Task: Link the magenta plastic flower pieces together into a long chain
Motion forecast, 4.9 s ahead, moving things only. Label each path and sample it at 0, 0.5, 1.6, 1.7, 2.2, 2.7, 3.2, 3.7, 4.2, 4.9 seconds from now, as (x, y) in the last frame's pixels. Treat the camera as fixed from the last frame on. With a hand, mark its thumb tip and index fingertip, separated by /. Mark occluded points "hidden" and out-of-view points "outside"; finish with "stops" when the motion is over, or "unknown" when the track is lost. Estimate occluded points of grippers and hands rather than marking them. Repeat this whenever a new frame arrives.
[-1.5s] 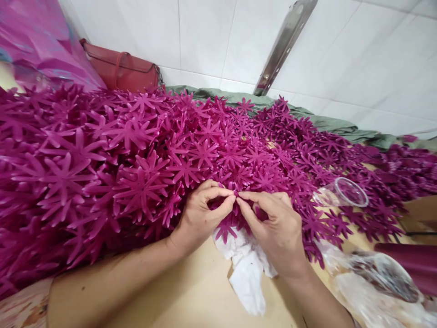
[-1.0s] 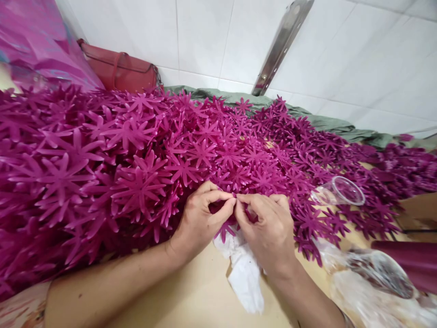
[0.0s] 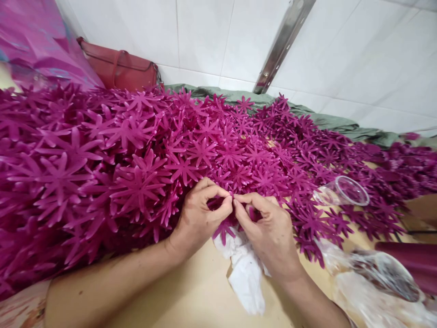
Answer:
left hand: (227, 198)/(232, 203) (227, 197)/(232, 201) (228, 195)/(231, 201) (227, 195)/(230, 201) (227, 195)/(229, 198) (230, 195)/(234, 197) (229, 193)/(232, 198) (226, 192)/(232, 195) (230, 193)/(236, 193) (226, 194)/(232, 197)

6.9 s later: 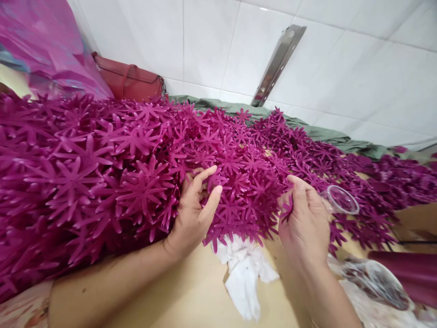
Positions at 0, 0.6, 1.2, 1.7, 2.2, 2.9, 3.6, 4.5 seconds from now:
magenta plastic flower piece: (239, 187) (238, 195) (225, 189) (236, 193) (234, 189) (236, 196) stops
left hand: (219, 189)/(215, 169) (236, 208)/(239, 188) (225, 192)/(223, 177) (226, 192)/(231, 186) (229, 197)/(224, 182) (236, 202)/(236, 203) (234, 199)/(235, 202) (230, 196)/(230, 200)
right hand: (298, 180)/(289, 178) (256, 195)/(250, 188) (235, 210)/(239, 187) (245, 199)/(249, 192) (262, 194)/(261, 180) (241, 204)/(239, 192) (242, 203)/(235, 198) (242, 204)/(236, 197)

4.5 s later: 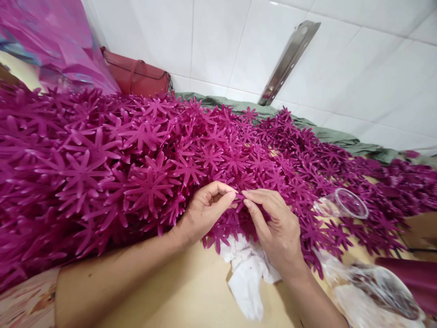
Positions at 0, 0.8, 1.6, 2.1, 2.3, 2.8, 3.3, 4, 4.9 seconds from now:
left hand: (236, 195)/(235, 198) (241, 197)/(235, 201) (243, 202)/(240, 201) (239, 201)/(241, 203) (241, 202)/(242, 202) (239, 201)/(240, 203) stops

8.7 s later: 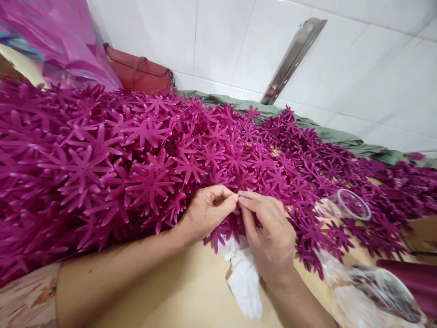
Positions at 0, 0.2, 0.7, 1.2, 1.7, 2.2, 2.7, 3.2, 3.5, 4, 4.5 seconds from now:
magenta plastic flower piece: (238, 197) (238, 197) (229, 186) (235, 194) (245, 199) stops
left hand: (242, 197)/(236, 209) (242, 194)/(237, 207) (222, 174)/(216, 181) (226, 178)/(226, 189) (234, 184)/(241, 190) (241, 202)/(239, 185) (243, 203)/(241, 197) (243, 200)/(241, 202) (242, 197)/(235, 200) (238, 193)/(232, 197) (239, 193)/(235, 196)
right hand: (244, 204)/(238, 203) (243, 203)/(236, 202) (292, 190)/(292, 193) (279, 190)/(280, 183) (253, 198)/(253, 197) (249, 198)/(247, 198) (248, 201)/(250, 205) (248, 199)/(247, 199) (247, 198)/(251, 193) (251, 197)/(251, 196) (255, 195)/(255, 191)

